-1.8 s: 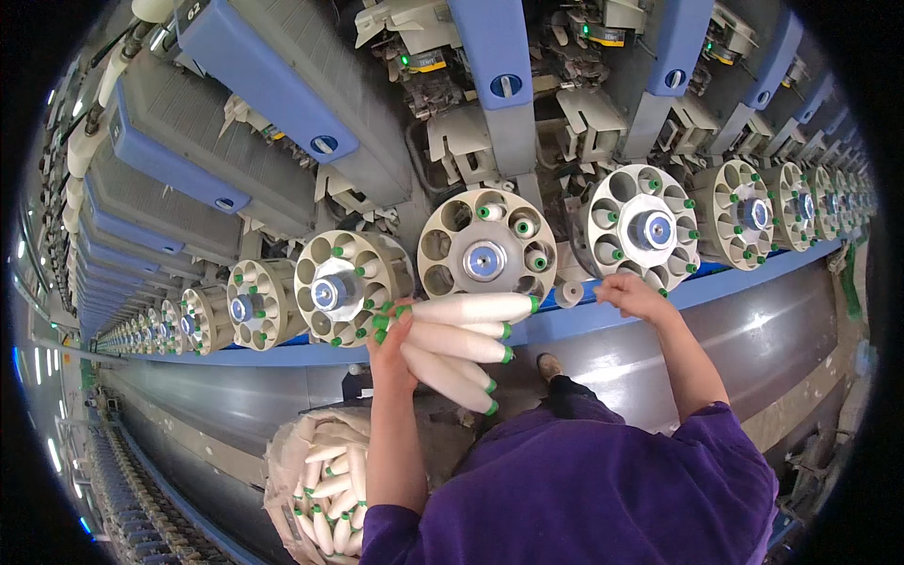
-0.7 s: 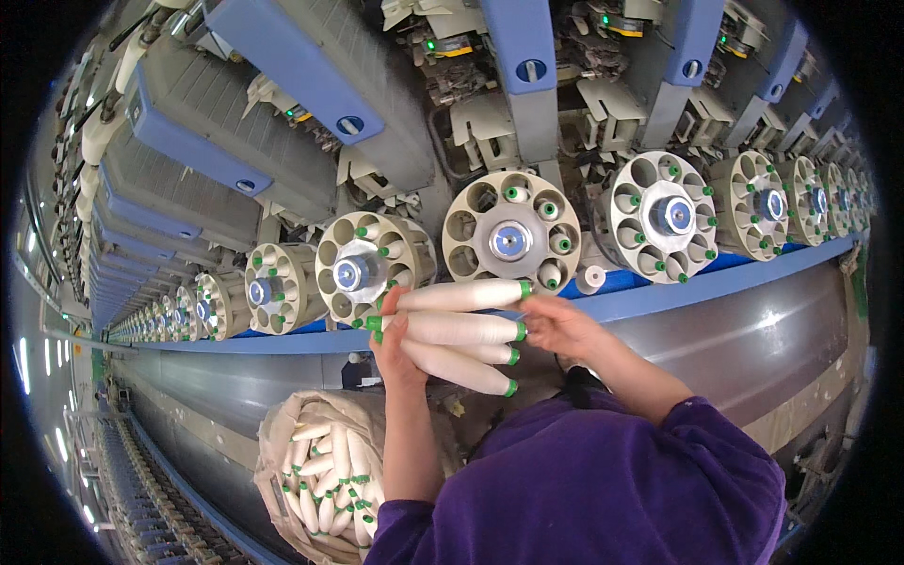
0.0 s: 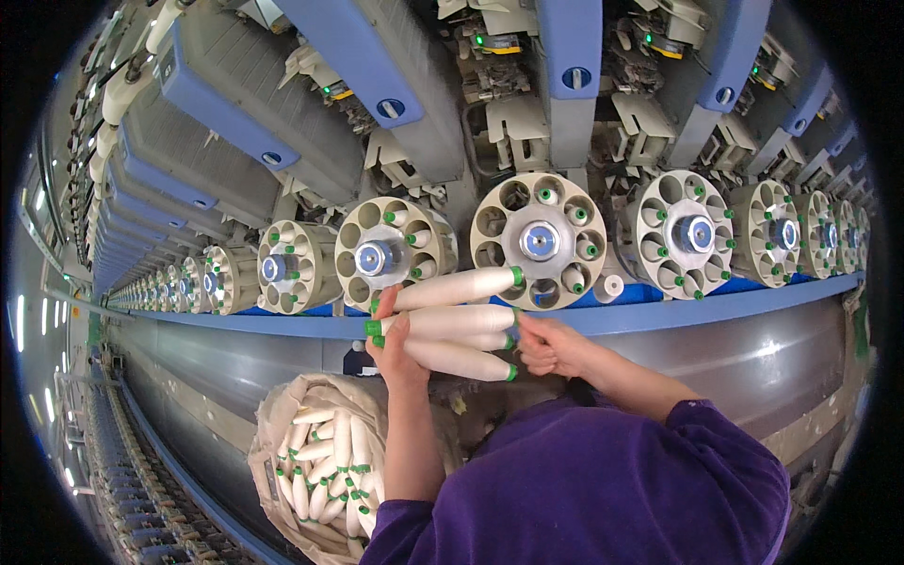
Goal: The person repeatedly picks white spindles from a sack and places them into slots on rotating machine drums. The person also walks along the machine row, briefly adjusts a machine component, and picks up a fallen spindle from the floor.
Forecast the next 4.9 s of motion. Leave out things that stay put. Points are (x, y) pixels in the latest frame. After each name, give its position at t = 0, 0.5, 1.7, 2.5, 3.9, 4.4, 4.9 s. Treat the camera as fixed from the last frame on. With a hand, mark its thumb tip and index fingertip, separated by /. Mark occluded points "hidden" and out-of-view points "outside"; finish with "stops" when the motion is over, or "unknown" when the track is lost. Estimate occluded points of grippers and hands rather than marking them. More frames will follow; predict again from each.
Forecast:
bunch of white spindles with green tips: (449, 325) (453, 331) (420, 325) (448, 334) (465, 331) (527, 290) (527, 289)
left hand: (402, 323)/(392, 288) (400, 324)/(395, 291) (360, 331)/(351, 309) (388, 361)/(368, 336) (410, 350)/(394, 327) (573, 266)/(579, 268) (452, 252)/(450, 245)
right hand: (527, 312)/(546, 347) (518, 277)/(514, 270) (546, 264)/(545, 277) (557, 254)/(564, 265) (570, 249)/(572, 261) (541, 262)/(549, 267) (562, 193)/(560, 189)

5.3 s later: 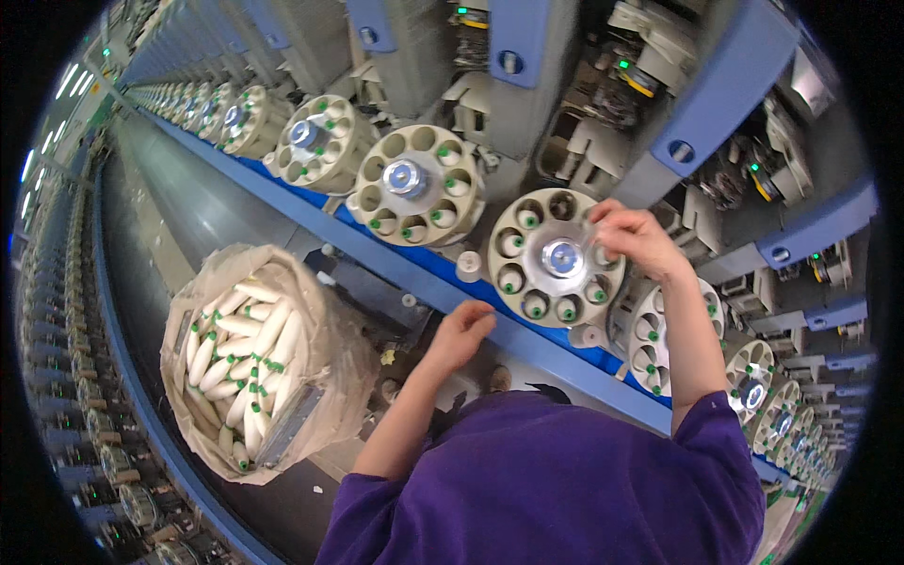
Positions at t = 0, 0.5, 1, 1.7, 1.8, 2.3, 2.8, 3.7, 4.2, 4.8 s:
bunch of white spindles with green tips: hidden hidden hidden (318, 302) (323, 279) (271, 314) (315, 180) (328, 167) (322, 177) (303, 180)
beige sack of spindles on a cart: (258, 362) (258, 362) (254, 355) (272, 357) (268, 356) (202, 286) stops
left hand: (491, 318)/(490, 310) (280, 332)/(276, 326) (238, 380)/(226, 362) (223, 358)/(217, 332) (219, 361)/(214, 336) (230, 280)/(255, 270) (272, 152)/(295, 136) (303, 142)/(321, 132) (306, 155)/(319, 128) (263, 180)/(264, 155)
right hand: (604, 240)/(601, 243) (429, 261)/(419, 235) (267, 333)/(292, 324) (326, 318)/(332, 296) (336, 296)/(334, 277) (291, 296)/(299, 278) (509, 162)/(486, 169) (494, 170)/(484, 176) (345, 179)/(356, 178) (421, 154)/(415, 173)

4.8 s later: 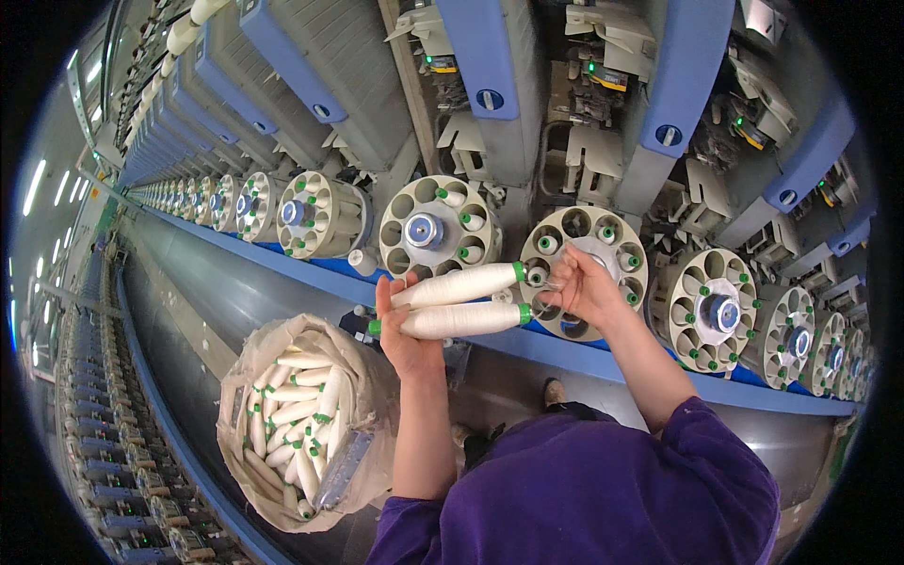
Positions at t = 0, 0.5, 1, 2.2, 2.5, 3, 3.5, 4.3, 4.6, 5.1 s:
bunch of white spindles with green tips: (458, 302) (460, 310) (559, 312) hidden hidden hidden hidden hidden hidden hidden
bunch of white spindles with green tips: hidden hidden hidden hidden (315, 461) (311, 473) (321, 407) (256, 432) (345, 422) (327, 253)
beige sack of spindles on a cart: (305, 421) (305, 421) (305, 421) (305, 421) (314, 419) (308, 423) (315, 414) (236, 359) stops
left hand: (404, 312)/(386, 276) (410, 321)/(388, 285) (592, 297)/(597, 304) (341, 396)/(326, 387) (324, 466)/(307, 452) (317, 452)/(318, 441) (336, 410)/(337, 392) (257, 426)/(256, 413) (298, 405)/(318, 401) (267, 239)/(279, 216)
right hand: (577, 244)/(582, 269) (572, 282)/(565, 288) (582, 247)/(577, 265) (447, 352)/(457, 336) (207, 513)/(230, 486) (174, 434)/(188, 432) (332, 405)/(341, 389) (406, 358)/(401, 336) (374, 393)/(382, 394) (503, 203)/(500, 226)

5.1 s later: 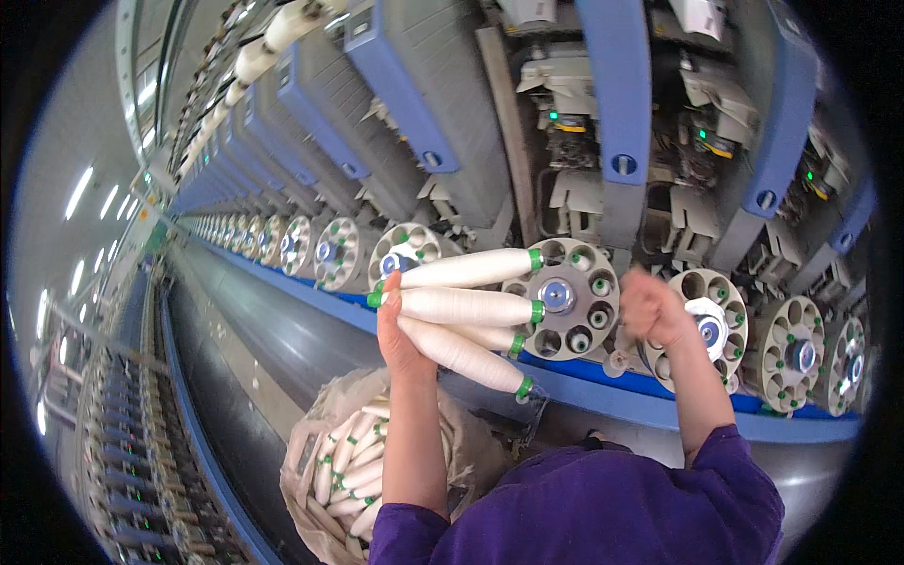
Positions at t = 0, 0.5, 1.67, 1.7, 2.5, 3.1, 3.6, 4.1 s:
bunch of white spindles with green tips: (459, 316) (441, 315) (402, 332) (402, 331) (498, 329) (516, 333) hidden hidden
beige sack of spindles on a cart: (370, 469) (370, 469) (370, 469) (370, 469) (370, 469) (370, 469) (370, 469) (297, 405)
left hand: (392, 298)/(398, 272) (391, 291)/(397, 271) (366, 312)/(368, 287) (366, 312)/(368, 288) (475, 304)/(472, 287) (503, 293)/(514, 311) (453, 366)/(453, 359) (292, 414)/(292, 413)
right hand: (635, 270)/(635, 292) (550, 284)/(553, 304) (468, 343)/(468, 361) (454, 347)/(455, 367) (490, 372)/(502, 382) (543, 308)/(543, 312) (572, 282)/(575, 267) (325, 404)/(332, 393)

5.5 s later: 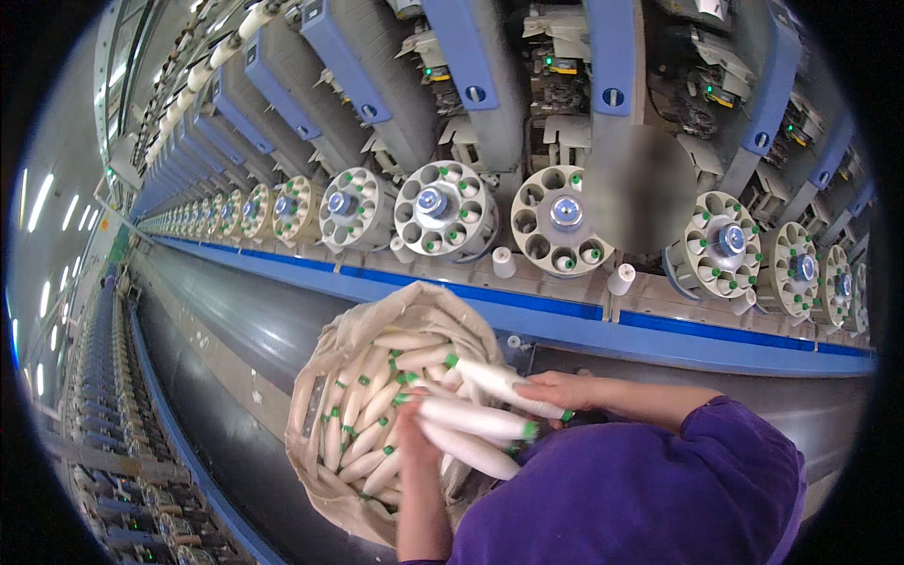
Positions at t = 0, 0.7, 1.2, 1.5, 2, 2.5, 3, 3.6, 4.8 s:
bunch of white spindles with green tips: (480, 415) (511, 211) (485, 220) (499, 206) (442, 235) (466, 265) (560, 258) (474, 302) hidden
left hand: (414, 401)/(423, 393) (454, 191)/(452, 182) (436, 202)/(438, 194) (502, 198)/(494, 186) (410, 215)/(408, 196) (426, 246)/(430, 225) (563, 254)/(570, 246) (481, 257)/(487, 264) (267, 323)/(268, 316)
right hand: (513, 390)/(517, 406) (642, 152)/(629, 160) (631, 170)/(624, 183) (637, 143)/(633, 156) (537, 239)/(545, 259) (530, 223)/(518, 236) (569, 236)/(571, 246) (582, 214)/(581, 209) (338, 246)/(332, 242)

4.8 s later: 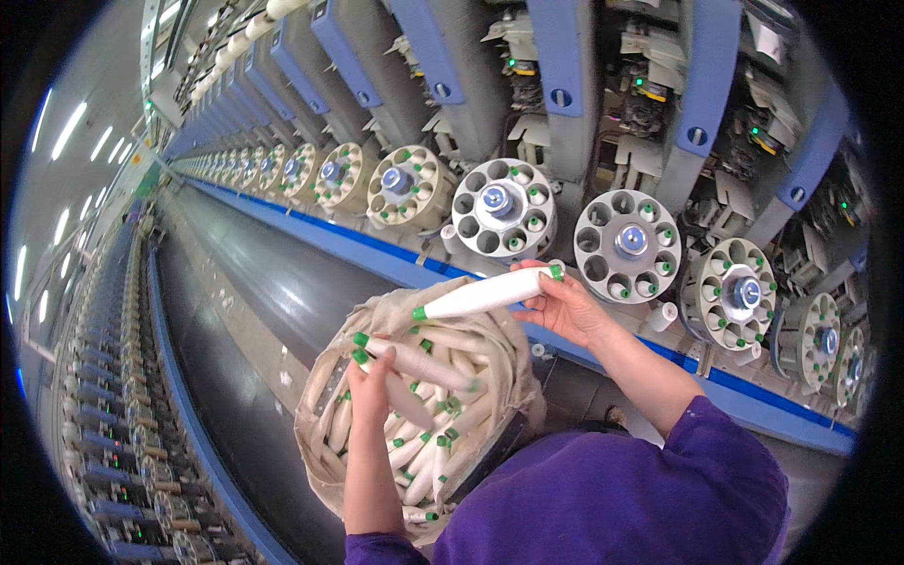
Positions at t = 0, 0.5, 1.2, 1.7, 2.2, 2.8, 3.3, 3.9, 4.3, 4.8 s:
bunch of white spindles with green tips: (417, 370) (517, 264) (565, 214) (539, 218) (561, 210) (576, 242) (546, 264) (573, 258) hidden hidden
left hand: (390, 357)/(388, 344) (453, 248)/(469, 240) (519, 203)/(525, 195) (492, 201)/(502, 198) (516, 187)/(528, 187) (570, 218)/(570, 191) (501, 219)/(501, 215) (556, 230)/(559, 231) (629, 259)/(621, 232) (324, 369)/(319, 366)
right hand: (542, 279)/(524, 266) (626, 229)/(623, 228) (669, 200)/(657, 203) (660, 233)/(655, 246) (620, 251)/(611, 260) (630, 209)/(617, 221) (680, 214)/(672, 227) (667, 242)/(662, 255) (645, 251)/(643, 243) (530, 224)/(526, 220)

